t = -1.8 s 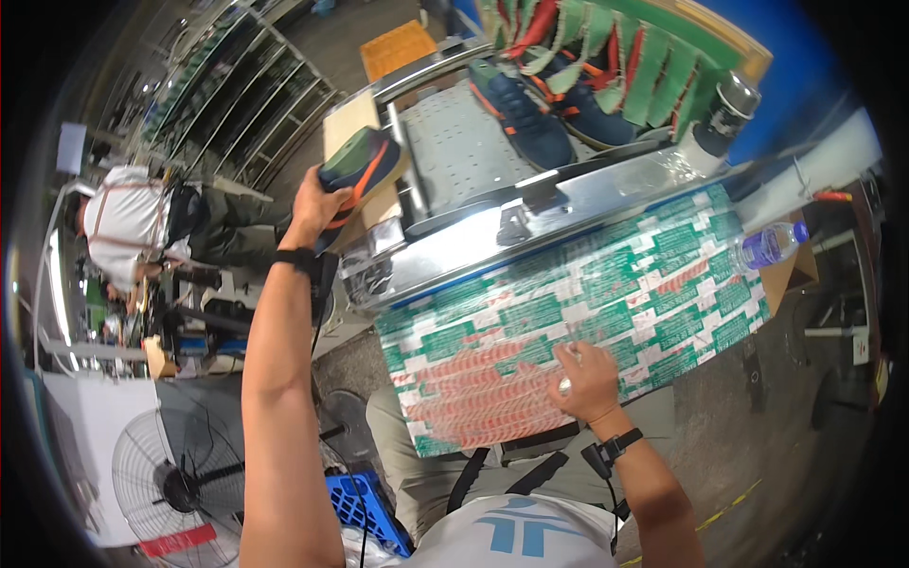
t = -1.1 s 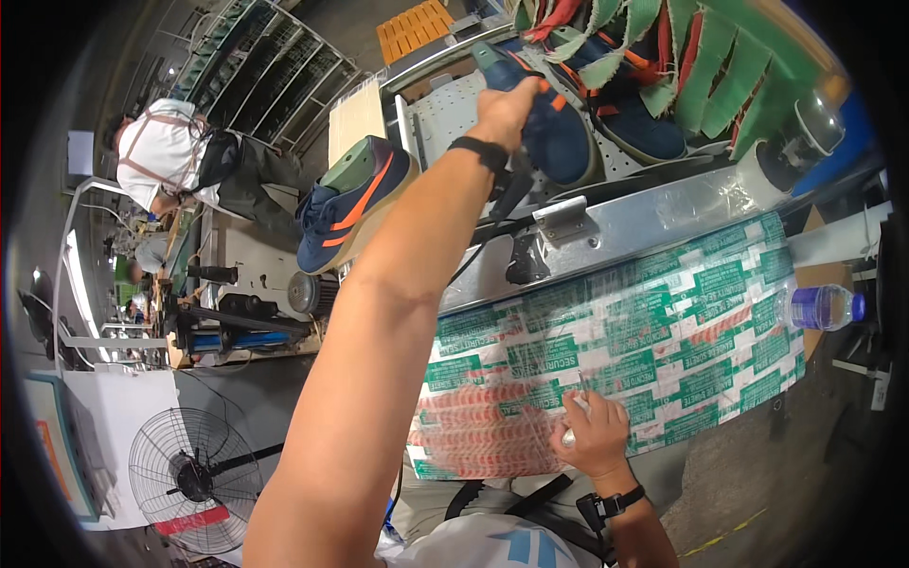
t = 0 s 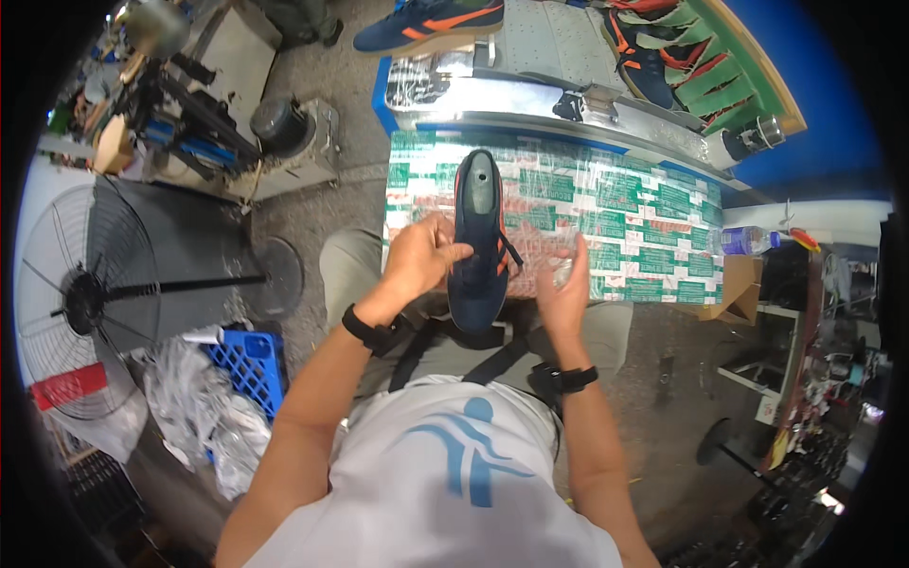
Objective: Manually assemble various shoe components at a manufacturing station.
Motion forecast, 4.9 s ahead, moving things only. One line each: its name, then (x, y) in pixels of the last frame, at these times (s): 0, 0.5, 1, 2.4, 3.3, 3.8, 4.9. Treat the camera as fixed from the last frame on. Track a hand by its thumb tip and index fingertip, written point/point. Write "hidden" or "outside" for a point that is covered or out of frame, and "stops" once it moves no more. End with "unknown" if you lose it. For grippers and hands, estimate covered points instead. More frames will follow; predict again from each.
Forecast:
navy sneaker with orange stripes: (480, 241) (484, 233) (486, 218) (485, 244) (484, 236) (475, 241) (393, 18)
small metal lace hook with white wrapped handle: (564, 270) (474, 300) (454, 291) (515, 295) (476, 310) (473, 330) (530, 258)
left hand: (466, 254)/(446, 243) (418, 213)/(414, 211) (497, 194)/(484, 147) (505, 190)/(473, 146) (508, 190)/(475, 150) (490, 191)/(462, 151) (399, 33)/(408, 13)
right hand: (545, 266)/(585, 234) (463, 298)/(480, 239) (432, 295)/(446, 246) (496, 301)/(509, 244) (466, 304)/(477, 246) (453, 337)/(462, 278) (527, 259)/(540, 233)

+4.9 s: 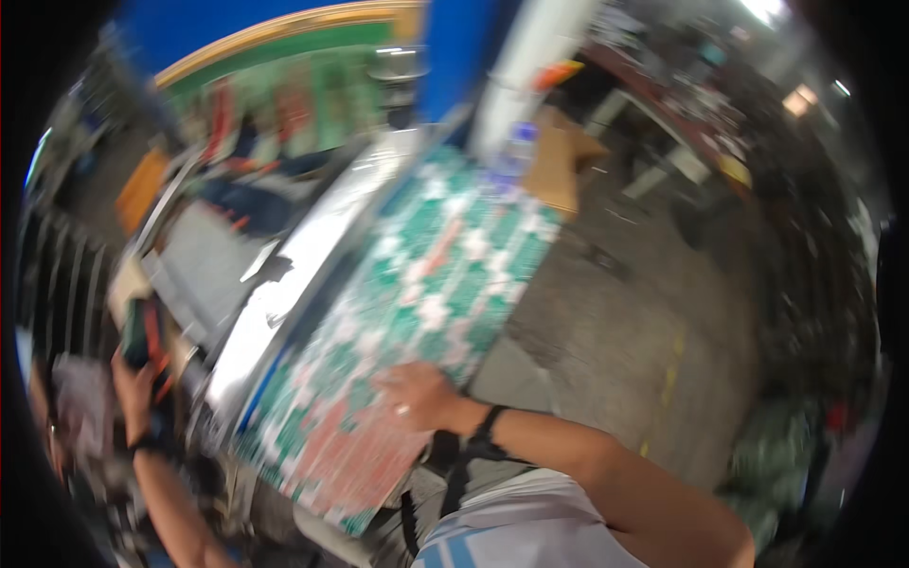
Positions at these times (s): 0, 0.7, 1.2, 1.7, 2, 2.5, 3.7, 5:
navy sneaker with orange stripes: (244, 203) (244, 203) (246, 208) (233, 223) (158, 230) (314, 453) (344, 491) (343, 494)
small metal lace hook with white wrapped handle: (399, 406) (391, 409) (395, 408) (399, 405) (395, 406) (392, 394) (399, 478) (398, 495)
left hand: (157, 365)/(145, 340) (224, 177)/(220, 173) (211, 184)/(192, 207) (168, 212)/(184, 214) (146, 228)/(156, 225) (282, 446)/(257, 444) (329, 487)/(346, 486) (317, 427)/(283, 396)
right hand: (399, 406)/(382, 384) (387, 412)/(378, 385) (389, 415)/(382, 386) (381, 417)/(376, 392) (399, 405)/(393, 383) (385, 402)/(381, 381) (395, 492)/(355, 449) (391, 504)/(351, 471)

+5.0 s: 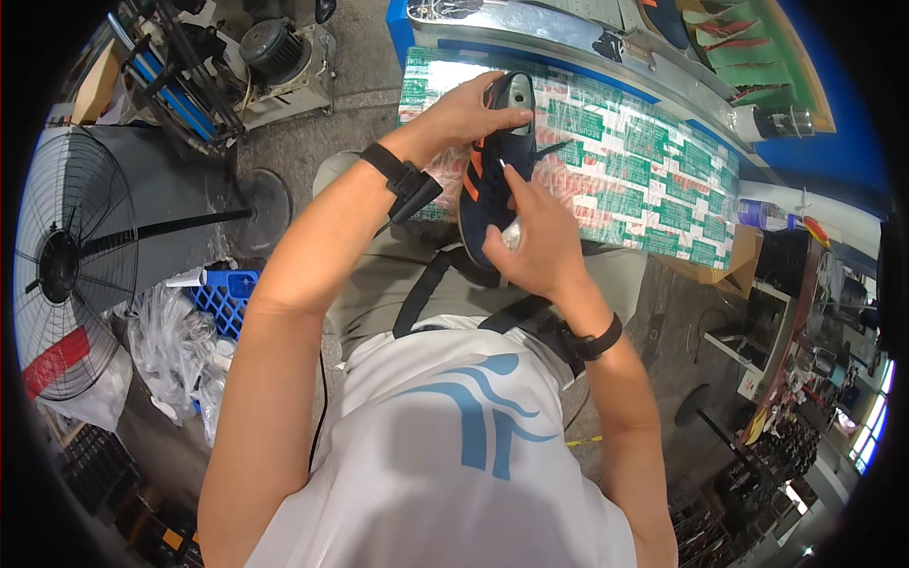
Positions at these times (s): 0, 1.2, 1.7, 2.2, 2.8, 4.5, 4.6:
navy sneaker with orange stripes: (498, 170) (496, 181) (494, 183) (493, 182) (494, 185) (431, 6) outside
small metal lace hook with white wrapped handle: (511, 231) (537, 291) (570, 300) (506, 254) (540, 243) (565, 191) (564, 194)
left hand: (535, 119)/(508, 79) (539, 131)/(514, 91) (537, 133)/(522, 94) (541, 133)/(518, 90) (540, 135)/(512, 89) (437, 6)/outside outside
right hand: (492, 231)/(512, 171) (517, 300)/(514, 239) (554, 297)/(564, 229) (492, 248)/(508, 182) (506, 258)/(519, 200) (551, 182)/(572, 156) (556, 184)/(576, 159)

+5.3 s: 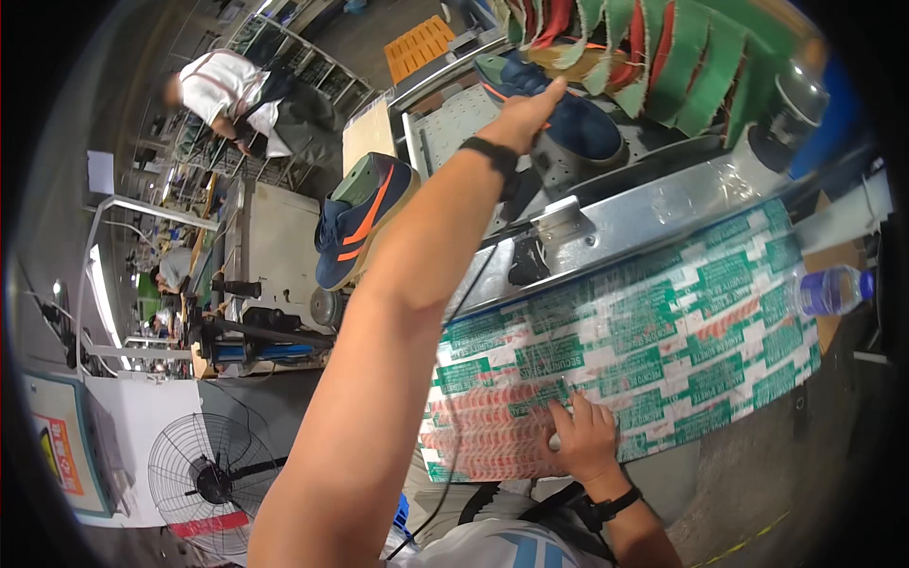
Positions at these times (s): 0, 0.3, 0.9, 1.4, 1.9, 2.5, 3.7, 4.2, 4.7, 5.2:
navy sneaker with orange stripes: (565, 114) (531, 111) (470, 161) (482, 455) (460, 472) (446, 492) (481, 453) (479, 458) (477, 454) (491, 452)
small metal lace hook with white wrapped handle: (555, 439) (556, 445) (557, 439) (568, 427) (496, 516) (522, 510) (476, 526) (488, 529) (531, 548) (515, 513)
left hand: (567, 82)/(543, 111) (536, 93)/(523, 102) (477, 140)/(474, 138) (509, 452)/(452, 408) (469, 388)/(469, 357) (492, 442)/(482, 429) (497, 386)/(491, 342) (506, 393)/(492, 340) (491, 379)/(489, 345) (518, 380)/(493, 337)
right hand: (552, 429)/(553, 405) (556, 435)/(557, 409) (558, 426)/(557, 403) (559, 421)/(573, 379) (484, 511)/(480, 471) (510, 514)/(516, 470) (459, 530)/(466, 484) (469, 541)/(463, 495) (525, 546)/(520, 501) (503, 510)/(502, 466)

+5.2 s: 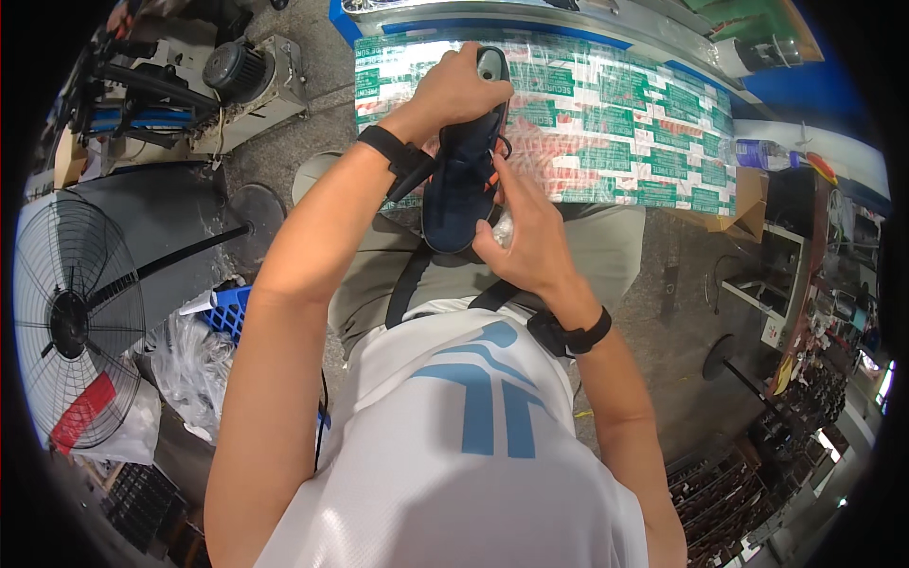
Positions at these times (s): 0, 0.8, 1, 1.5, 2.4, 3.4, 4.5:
navy sneaker with orange stripes: (466, 153) (467, 153) (465, 150) (461, 153) (412, 74) outside hidden
navy sneaker with orange stripes: outside outside outside outside outside outside (485, 62)
small metal lace hook with white wrapped handle: (503, 226) (488, 247) (468, 228) (468, 263) (546, 169) stops
left hand: (502, 88)/(471, 54) (510, 90)/(491, 63) (510, 94)/(486, 61) (504, 96)/(472, 65) (398, 80)/(383, 62) outside (486, 107)/(443, 40)
right hand: (481, 226)/(498, 156) (471, 244)/(484, 163) (453, 226)/(463, 154) (449, 269)/(459, 194) (541, 162)/(574, 119) (535, 165)/(557, 126) (534, 158)/(573, 114)

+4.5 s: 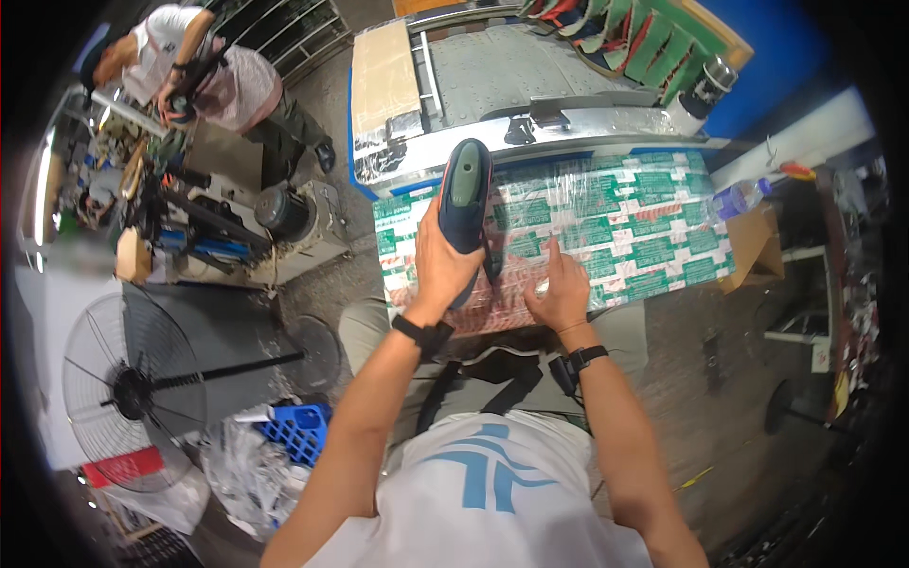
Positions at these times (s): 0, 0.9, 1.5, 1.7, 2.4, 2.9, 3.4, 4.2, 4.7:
navy sneaker with orange stripes: (463, 216) (466, 285) (463, 288) (459, 285) (469, 262) (476, 278) stops
small metal lace hook with white wrapped handle: (543, 287) (547, 315) (552, 316) (521, 317) (449, 338) (513, 317) (543, 371) (527, 348) (522, 350)
left hand: (479, 248)/(434, 199) (482, 265)/(479, 259) (477, 247)/(472, 245) (422, 229)/(431, 234) (494, 222)/(472, 179) (499, 224)/(464, 187) stops
right hand: (531, 281)/(553, 236) (529, 319)/(537, 276) (532, 319)/(541, 274) (500, 325)/(509, 271) (439, 340)/(440, 295) (500, 315)/(504, 260) (528, 372)/(523, 310) (513, 357)/(508, 299) (509, 351)/(512, 296)

